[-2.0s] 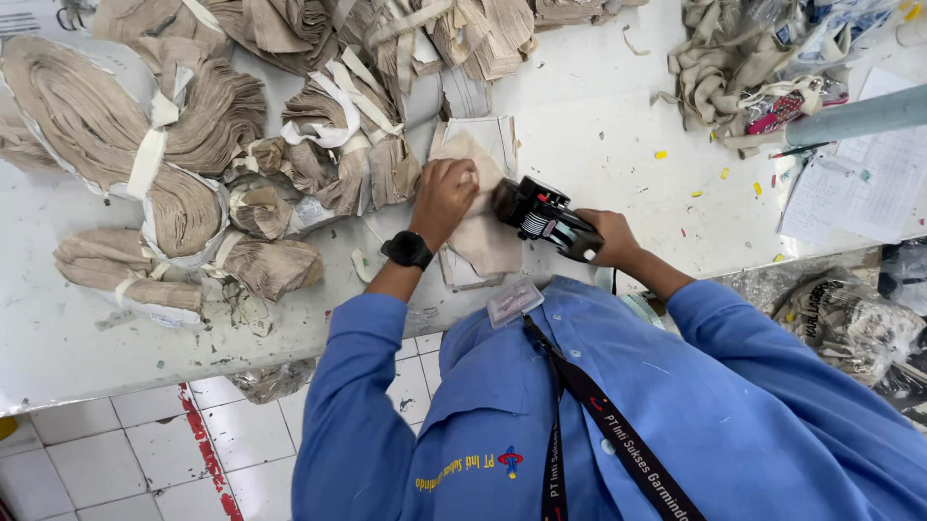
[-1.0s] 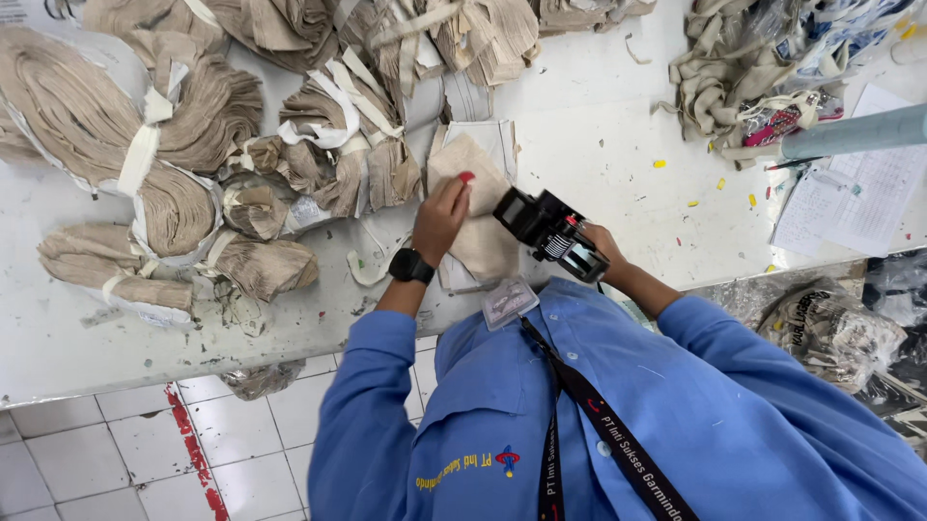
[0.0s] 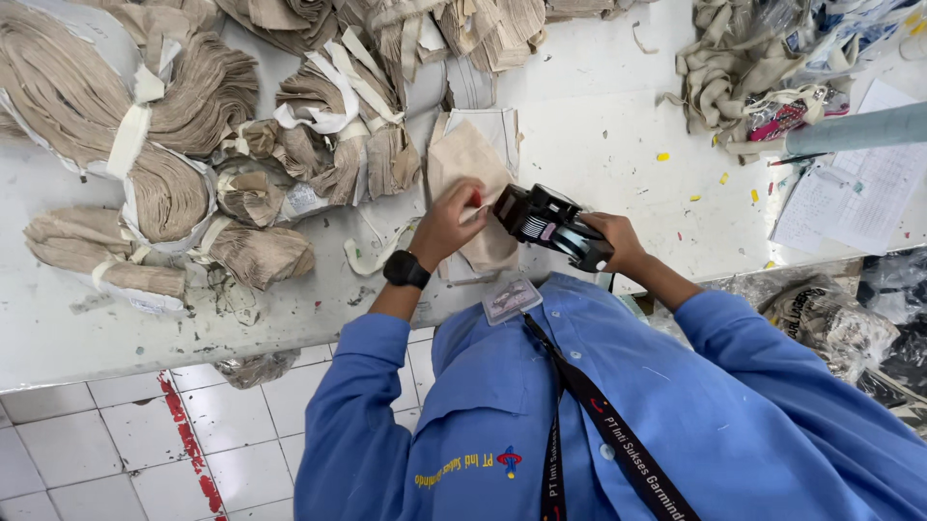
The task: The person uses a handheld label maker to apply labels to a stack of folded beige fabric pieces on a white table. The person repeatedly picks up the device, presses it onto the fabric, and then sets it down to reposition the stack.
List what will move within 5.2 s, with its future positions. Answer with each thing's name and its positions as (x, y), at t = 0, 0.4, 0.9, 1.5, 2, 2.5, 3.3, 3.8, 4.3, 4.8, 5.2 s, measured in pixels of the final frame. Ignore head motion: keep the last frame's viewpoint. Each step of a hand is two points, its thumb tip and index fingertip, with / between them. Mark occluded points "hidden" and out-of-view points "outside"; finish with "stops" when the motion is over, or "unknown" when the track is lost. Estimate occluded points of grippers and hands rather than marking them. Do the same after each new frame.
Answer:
black handheld label gun: (552, 227) (540, 217) (547, 222) (536, 214) (538, 211) (560, 209) (601, 161) (605, 160) (605, 159) (604, 161) (589, 199)
left hand: (477, 199)/(469, 197) (470, 186)/(464, 190) (479, 194)/(475, 188) (473, 186)/(460, 183) (473, 201)/(470, 186) (479, 203)/(468, 201) (475, 190)/(462, 182) (495, 218)/(495, 216) (473, 198)/(461, 167) (521, 221)/(519, 180) (493, 214)/(485, 216)
right hand: (570, 248)/(567, 223) (566, 250)/(566, 225) (565, 250)/(572, 237) (559, 246)/(560, 219) (568, 243)/(565, 215) (576, 239)/(571, 211) (603, 212)/(616, 203) (599, 205)/(612, 209) (593, 200)/(626, 186) (589, 205)/(604, 205) (591, 245)/(606, 242)

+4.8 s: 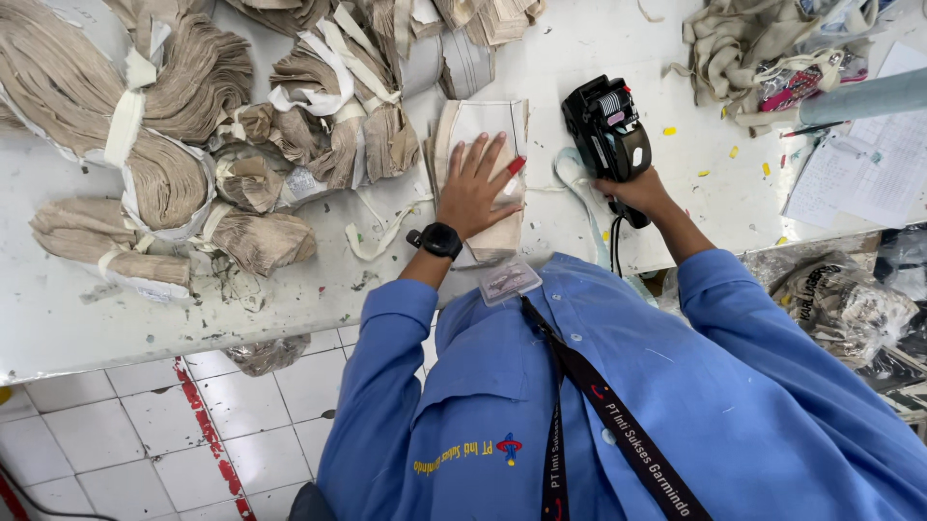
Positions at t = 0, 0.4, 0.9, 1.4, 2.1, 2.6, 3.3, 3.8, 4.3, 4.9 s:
black handheld label gun: (608, 135) (593, 174) (554, 215) (563, 221) (555, 215) (553, 206) (567, 212) (560, 201) (604, 140) (608, 149)
left hand: (522, 198)/(519, 156) (493, 192)/(485, 194) (491, 185)/(485, 187) (497, 205)/(490, 196) (483, 188)/(477, 187) (477, 179)/(472, 178) (475, 181)/(472, 184) (489, 209)/(494, 207) (492, 200)/(477, 186) (516, 250)/(512, 232)
right hand: (594, 181)/(608, 181) (595, 222)/(610, 218) (574, 248)/(581, 231) (586, 243)/(584, 224) (586, 234)/(581, 218) (578, 230)/(576, 214) (584, 229)/(584, 218) (583, 238)/(586, 217) (592, 172)/(636, 155) (555, 204)/(556, 176)

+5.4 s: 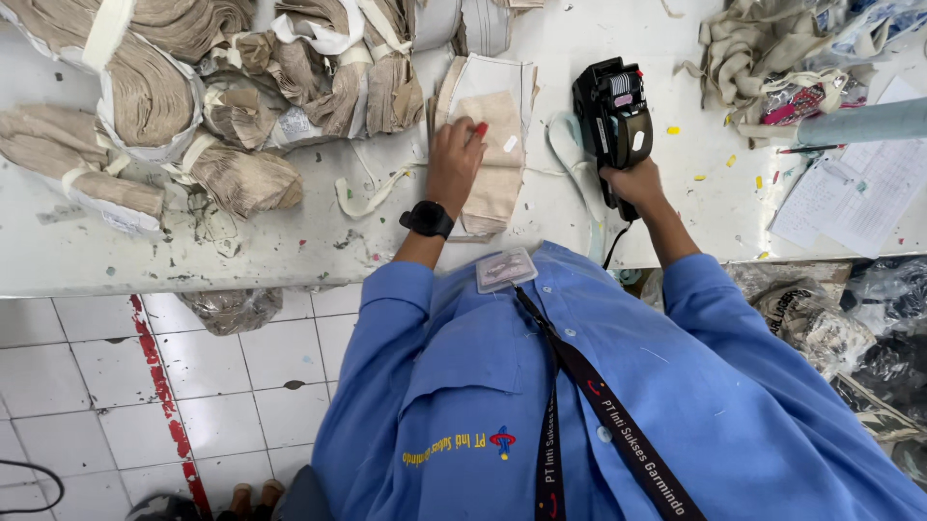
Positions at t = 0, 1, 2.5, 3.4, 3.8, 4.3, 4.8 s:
black handheld label gun: (614, 122) (557, 183) (573, 186) (564, 186) (570, 176) (559, 173) (567, 173)
left hand: (486, 147)/(484, 147) (486, 148)/(479, 145) (487, 152)/(478, 148) (479, 140)/(472, 143) (492, 158)/(491, 147) (478, 134)/(469, 133) (493, 152)/(486, 141)
right hand: (600, 173)/(614, 167) (555, 214)/(568, 210) (587, 228)/(590, 202) (587, 219)/(591, 196) (585, 205)/(590, 187) (591, 210)/(588, 183) (578, 206)/(581, 194)

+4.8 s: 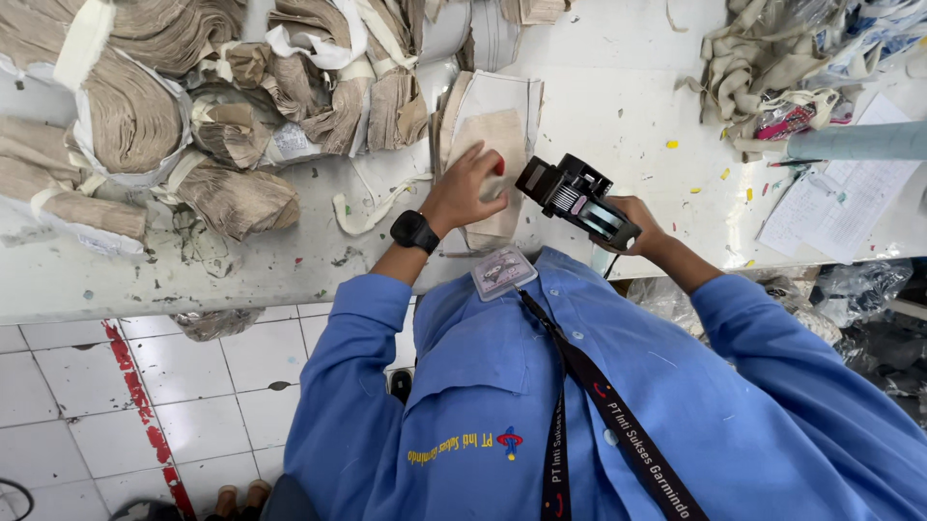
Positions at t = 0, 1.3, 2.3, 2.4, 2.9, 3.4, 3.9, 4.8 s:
black handheld label gun: (578, 201) (577, 200) (566, 193) (580, 199) (582, 192) (582, 190) (585, 188) (593, 173)
left hand: (503, 178)/(497, 167) (490, 165)/(483, 165) (486, 149)/(480, 149) (487, 158)/(481, 159) (498, 178)/(492, 176) (503, 190)/(499, 178) (505, 184)/(503, 176) (512, 203)/(511, 185)
right hand: (587, 233)/(590, 220) (598, 234)/(609, 220) (590, 237)/(597, 213) (601, 238)/(616, 220) (587, 230)/(608, 228) (581, 229)/(587, 223) (587, 231)/(611, 231) (596, 220)/(622, 227)

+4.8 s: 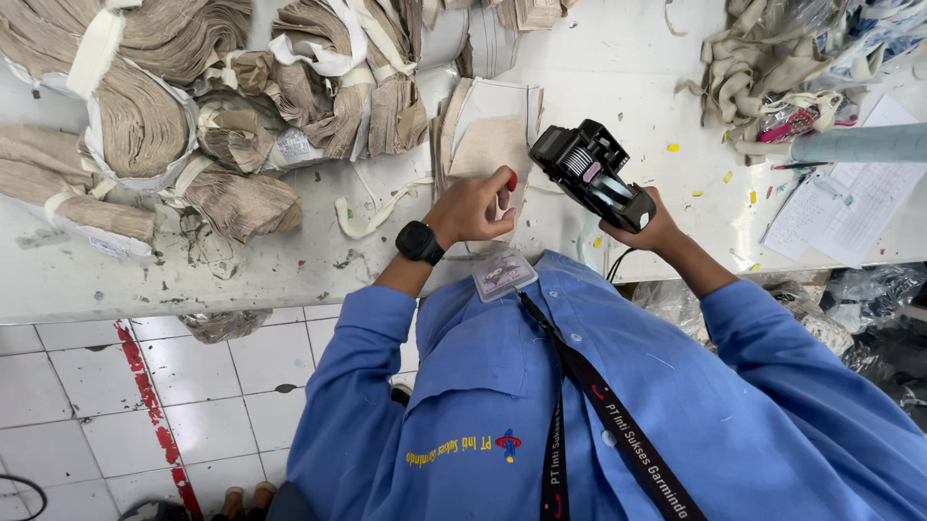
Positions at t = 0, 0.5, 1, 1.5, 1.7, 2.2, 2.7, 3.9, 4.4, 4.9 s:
black handheld label gun: (591, 174) (625, 256) (651, 265) (667, 270) (668, 273) (666, 272) (676, 281) (679, 279) (667, 255) (680, 142)
stack of beige fabric pieces: (487, 162) (497, 168) (497, 168) (497, 168) (497, 168) (497, 168) (497, 168) (497, 168) (497, 168) (501, 178)
left hand: (508, 204)/(508, 186) (606, 284)/(627, 187) (647, 302)/(626, 235) (658, 300)/(644, 243) (662, 300)/(649, 250) (669, 309)/(664, 254) (665, 302)/(660, 259) (670, 308)/(660, 261) (678, 293)/(701, 178) (503, 185)/(484, 119)
right hand: (594, 221)/(621, 228) (687, 307)/(654, 261) (721, 298)/(691, 250) (745, 289)/(701, 279) (743, 286)/(704, 287) (747, 268)/(712, 298) (756, 286)/(724, 304) (769, 303)/(714, 297) (688, 286)/(686, 189) (668, 184)/(720, 178)

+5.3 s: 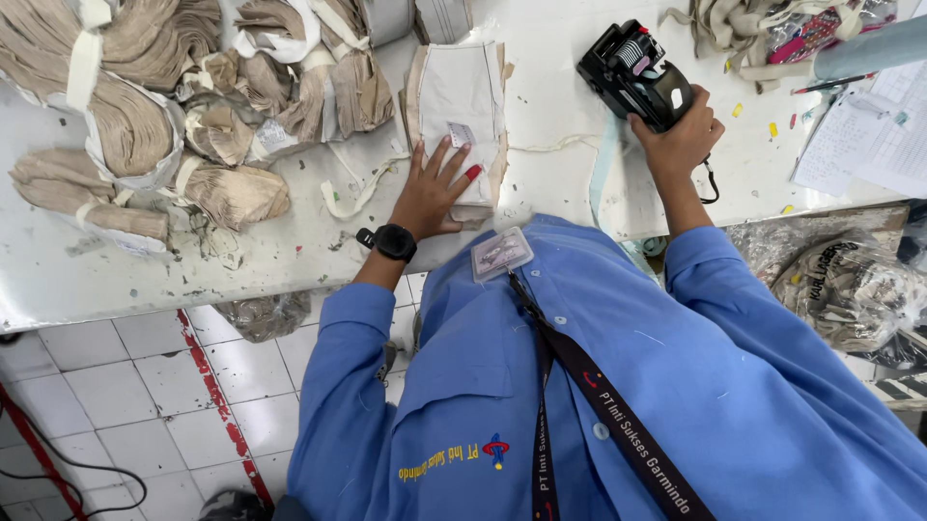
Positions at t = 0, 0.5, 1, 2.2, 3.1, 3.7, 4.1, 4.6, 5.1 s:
black handheld label gun: (637, 80) (645, 99) (645, 99) (647, 63) (716, 94) stops
stack of beige fabric pieces: (456, 133) (458, 130) (460, 114) (545, 24) (572, 27) stops
stack of beige fabric pieces with white paper top: hidden hidden (448, 171) (448, 171) (448, 171) (466, 130) (478, 120) (475, 123) (475, 138)
left hand: (457, 223)/(477, 169) (454, 189)/(466, 159) (489, 167)/(468, 134) (537, 65)/(528, 33) (478, 230)/(460, 172) (443, 235)/(435, 183) (436, 188)/(426, 159) (412, 114)/(400, 114) (442, 108)/(410, 91)
right hand: (629, 120)/(688, 92) (496, 204)/(481, 147) (483, 181)/(473, 122) (617, 57)/outside (504, 208)/(504, 165) (484, 177)/(451, 164) (459, 207)/(448, 161) (444, 160)/(449, 113) (536, 153)/(570, 122)

